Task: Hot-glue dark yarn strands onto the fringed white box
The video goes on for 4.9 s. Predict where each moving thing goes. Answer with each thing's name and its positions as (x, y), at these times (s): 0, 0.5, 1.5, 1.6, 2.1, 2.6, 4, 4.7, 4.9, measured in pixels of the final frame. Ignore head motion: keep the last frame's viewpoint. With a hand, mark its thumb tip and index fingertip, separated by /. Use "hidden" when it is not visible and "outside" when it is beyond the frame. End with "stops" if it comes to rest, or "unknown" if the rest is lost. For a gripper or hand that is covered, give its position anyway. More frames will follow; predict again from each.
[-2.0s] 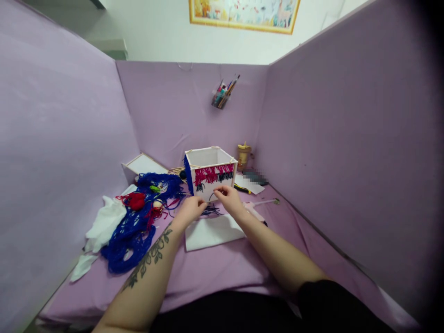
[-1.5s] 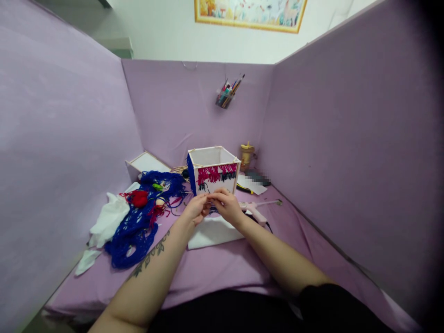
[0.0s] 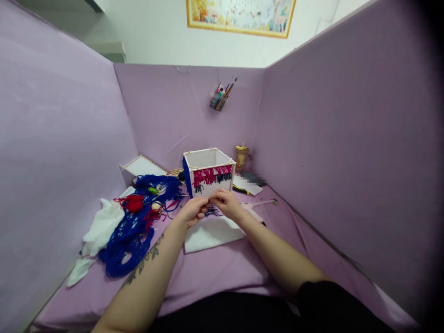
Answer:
left hand: (212, 200)/(207, 204) (211, 202)/(211, 202) (211, 198)/(210, 196) (209, 196)/(208, 195) (204, 192)/(203, 193) (206, 196)/(205, 194) (212, 196)/(210, 195) (215, 204)/(206, 203) (215, 204)/(210, 204)
right hand: (212, 199)/(208, 201) (213, 199)/(211, 200) (213, 196)/(212, 199) (214, 195)/(213, 197) (217, 193)/(217, 195) (219, 192)/(220, 195) (214, 197)/(213, 197) (212, 202)/(212, 204) (213, 201)/(214, 204)

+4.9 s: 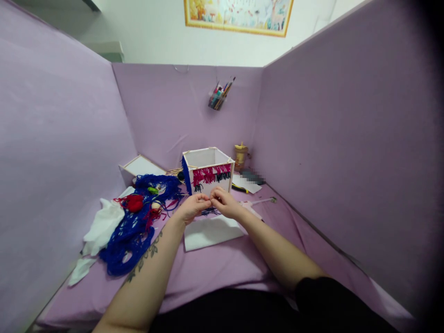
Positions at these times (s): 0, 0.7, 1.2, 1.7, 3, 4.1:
pink hot glue gun: (250, 208) (250, 208) (243, 207) hidden (233, 200) (238, 192)
right hand: (212, 200)/(213, 202) (230, 191)/(232, 195) (245, 213)/(250, 213) unknown

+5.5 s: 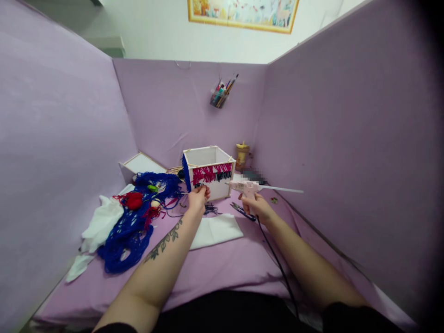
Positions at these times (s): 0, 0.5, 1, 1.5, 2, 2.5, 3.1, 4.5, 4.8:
pink hot glue gun: (247, 189) (247, 189) (246, 189) (241, 189) (217, 186) stops
left hand: (207, 185)/(206, 187) (205, 184)/(204, 186) (204, 184)/(204, 185) (205, 188)/(204, 189) (204, 187)/(203, 190) (202, 187)/(202, 190) (202, 187)/(202, 191) (203, 194)/(199, 187) (204, 195)/(201, 188)
right hand: (241, 199)/(241, 200) (241, 200)/(241, 201) (240, 201)/(240, 201) (235, 199)/(234, 199) (216, 196)/(217, 196) stops

